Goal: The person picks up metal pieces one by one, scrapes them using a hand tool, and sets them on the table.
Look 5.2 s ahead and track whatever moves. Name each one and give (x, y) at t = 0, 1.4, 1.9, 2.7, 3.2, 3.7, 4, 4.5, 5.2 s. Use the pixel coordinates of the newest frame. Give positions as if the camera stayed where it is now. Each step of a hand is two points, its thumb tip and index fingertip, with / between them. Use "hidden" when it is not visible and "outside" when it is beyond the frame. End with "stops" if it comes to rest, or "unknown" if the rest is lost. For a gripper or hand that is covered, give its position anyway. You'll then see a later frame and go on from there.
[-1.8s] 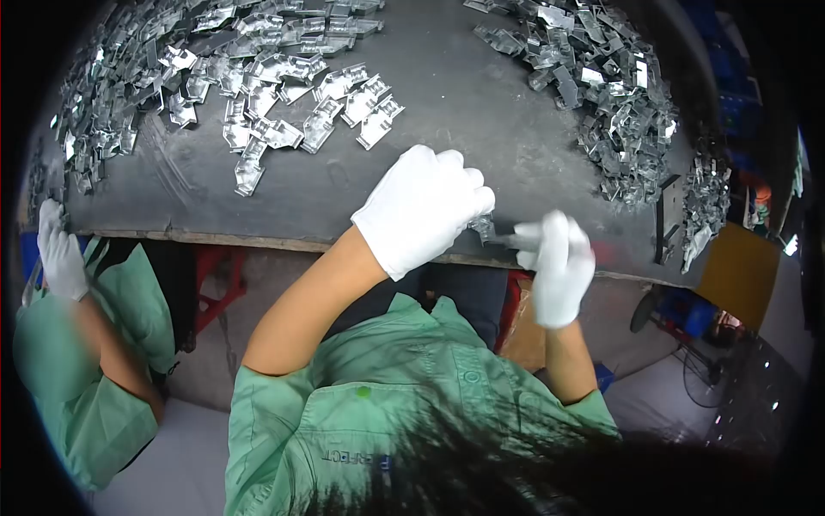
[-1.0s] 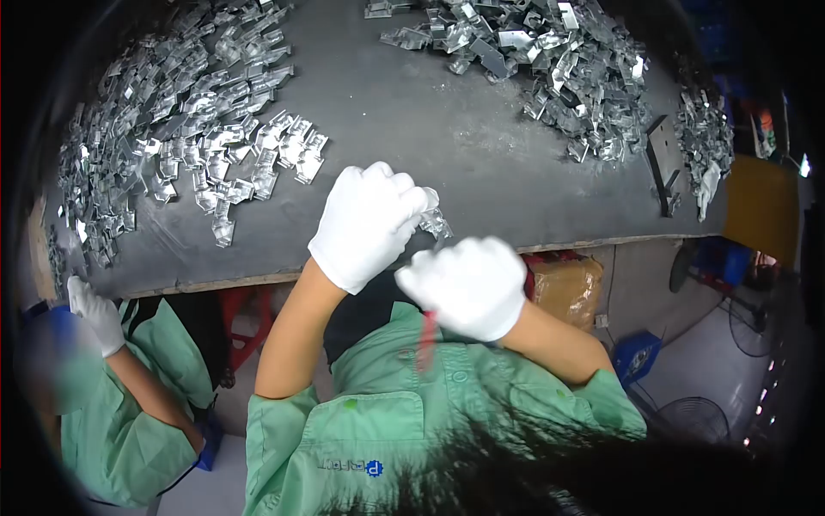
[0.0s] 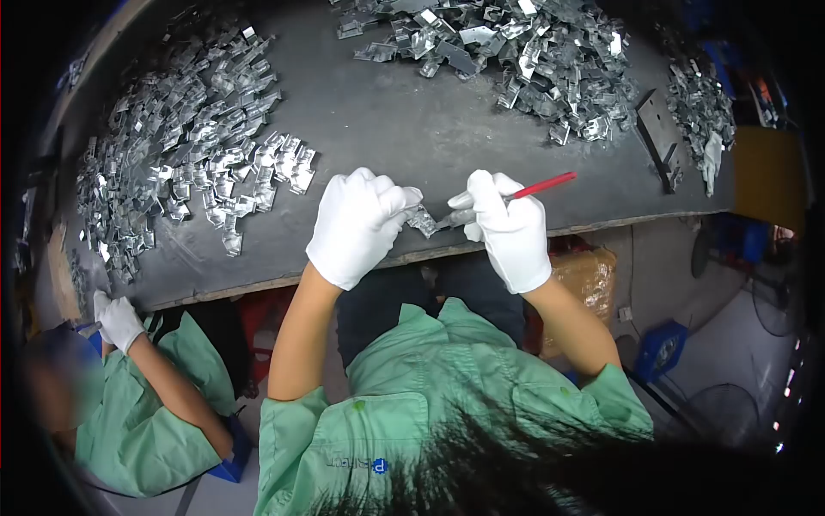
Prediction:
red-handled scraper: (505, 199) (455, 240) (595, 176) (568, 176) (550, 193) (523, 182) (522, 204) (525, 219) (469, 242)
small shiny metal piece: (421, 221) (413, 214) (377, 202) hidden hidden hidden hidden hidden hidden
small shiny metal piece: hidden hidden hidden (424, 172) (413, 205) (378, 207) (375, 209) (393, 213) (405, 221)
small shiny metal piece: hidden hidden hidden hidden (367, 164) (456, 163) stops
left hand: (408, 210)/(414, 202) (400, 212)/(414, 199) (351, 185)/(355, 179) (405, 192)/(404, 158) (355, 179)/(360, 137) (390, 220)/(379, 186) (367, 213)/(359, 174) (382, 222)/(384, 194) (388, 215)/(399, 201)
right hand: (460, 183)/(457, 207) (426, 220)/(416, 212) (582, 145)/(554, 146) (563, 150)/(531, 149) (534, 167)/(505, 174) (504, 153)/(483, 163) (501, 173)/(476, 182) (498, 189)/(471, 200) (425, 224)/(434, 233)

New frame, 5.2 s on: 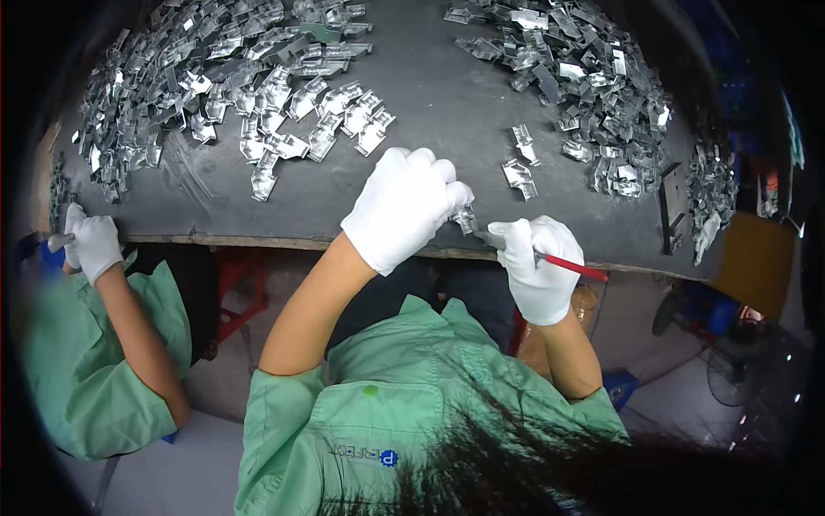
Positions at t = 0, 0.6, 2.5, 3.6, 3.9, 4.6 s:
red-handled scraper: (535, 254) (550, 241) (540, 209) (554, 224) (467, 288) (473, 285)
right hand: (497, 226)/(503, 237) (525, 208)/(513, 221) (527, 189)/(511, 206) (533, 192)/(512, 215) (456, 243)/(479, 252) (459, 255)/(481, 267)

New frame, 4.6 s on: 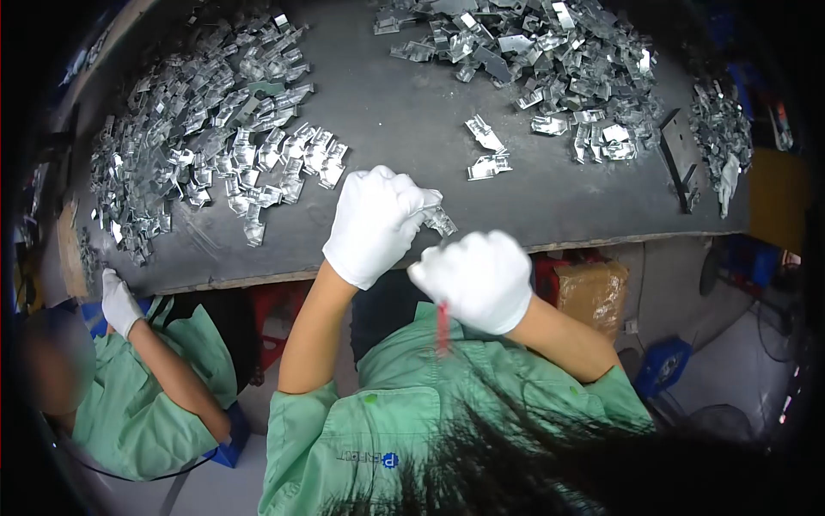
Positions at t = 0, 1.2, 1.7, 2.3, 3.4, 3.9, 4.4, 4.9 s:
red-handled scraper: (443, 292) (564, 218) (591, 198) (496, 243) (514, 201) (488, 270) (495, 257) (516, 201)
small shiny metal piece: (489, 166) (489, 166) (490, 164) (435, 218) stops
left hand: (427, 208)/(432, 202) (422, 204)/(429, 196) (479, 175)/(476, 158) (413, 209)/(427, 197) stops
right hand: (424, 265)/(451, 272) (562, 183)/(530, 195) (596, 174)/(566, 176) (458, 228)/(459, 227) (492, 173)/(479, 199) (450, 231)/(455, 244) (460, 226)/(454, 236) (499, 170)/(481, 194)

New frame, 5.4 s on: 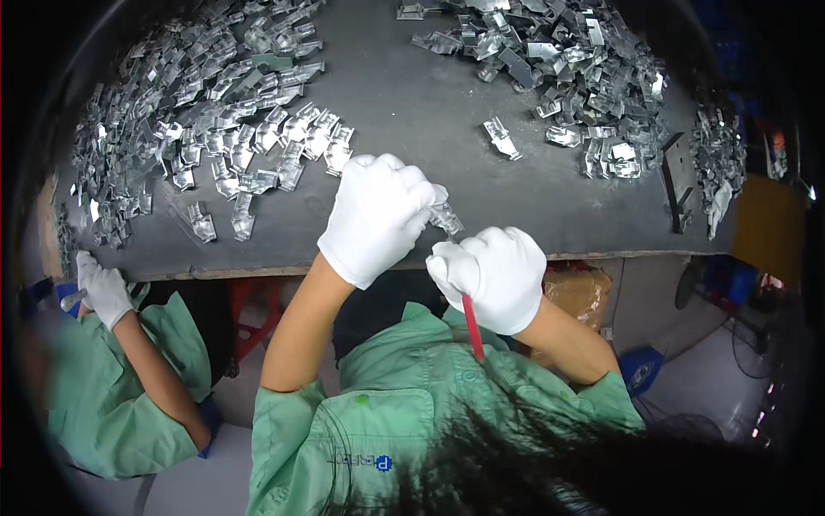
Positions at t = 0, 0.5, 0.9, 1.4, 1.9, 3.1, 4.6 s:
red-handled scraper: (464, 294) (542, 209) (447, 291) (509, 243) (428, 299) (580, 237) (546, 217)
small shiny metal piece: (445, 217) (441, 216) (440, 218) (440, 208) (440, 211) (274, 56) (274, 56)
small shiny metal piece: (501, 138) (501, 138) (501, 138) (501, 138) (501, 138) (443, 220) (449, 222)
right hand: (426, 255)/(456, 263) (513, 176)/(494, 206) (430, 269)/(448, 270) (467, 224)/(468, 226) (435, 269)/(441, 274) (566, 203)/(543, 218) (534, 184)/(511, 206)

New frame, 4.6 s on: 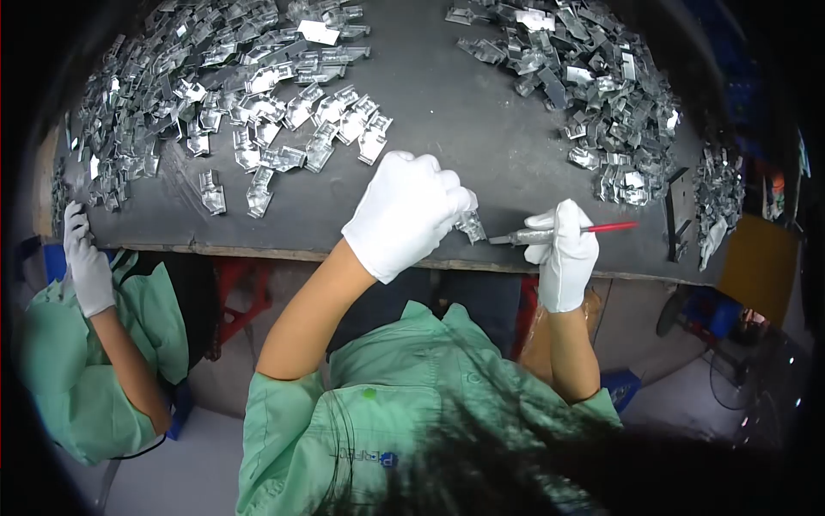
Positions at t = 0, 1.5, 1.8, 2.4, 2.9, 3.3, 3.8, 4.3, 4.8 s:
red-handled scraper: (565, 232) (512, 253) (543, 227) (535, 242) (505, 264) (582, 235) (599, 233) (599, 234) (617, 247)
small shiny metal piece: (470, 226) (466, 220) (470, 226) (471, 225) (466, 218) (436, 193) hidden hidden hidden
left hand: (450, 213)/(470, 205) (449, 209)/(470, 204) (454, 210)/(473, 204) (454, 209)/(473, 204) (453, 210)/(472, 203) (407, 175)/(415, 161) (320, 121)/(325, 85) (364, 100)/(370, 35) outside
right hand: (558, 199)/(532, 218) (485, 225)/(494, 236) (497, 215)/(500, 208) (499, 222)/(499, 225) (484, 235)/(487, 236) (590, 209)/(561, 206) (609, 210)/(578, 211) (612, 211)/(583, 207) (622, 223)/(600, 223)

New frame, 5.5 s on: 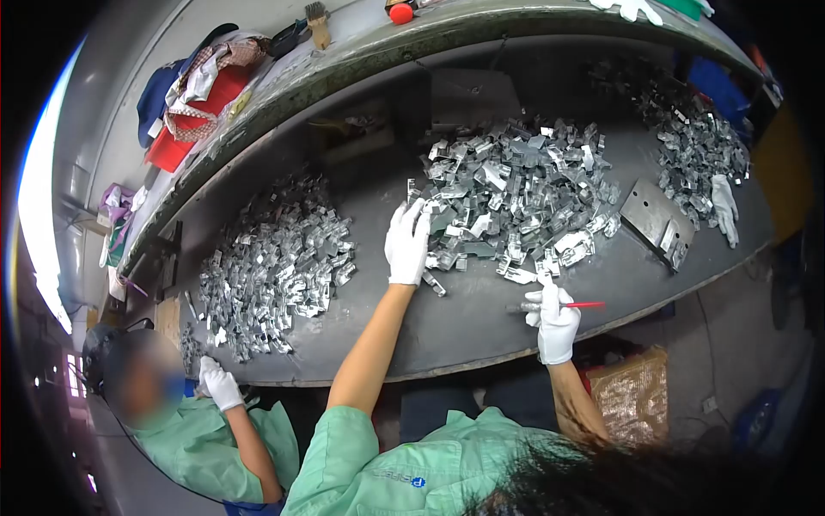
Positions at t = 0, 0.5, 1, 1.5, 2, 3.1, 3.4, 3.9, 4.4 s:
red-handled scraper: (554, 306) (547, 299) (537, 317) (460, 352) (440, 372) (462, 330) (448, 358) (467, 335) (465, 325)
small shiny metal piece: (433, 283) (456, 303) (430, 338) (437, 349) (449, 350) stops
left hand: (425, 216)/(419, 202) (463, 316)/(448, 281) (418, 326)/(410, 317) (412, 343)/(414, 334) (414, 346)/(421, 339) stops
right hand: (549, 284)/(533, 291) (543, 280)/(529, 288) (535, 296)/(522, 301) (439, 345)/(437, 352) (430, 357)/(425, 363) (453, 315)/(450, 334) (433, 350)/(430, 356) (454, 319)/(455, 333) (452, 316)/(454, 329)

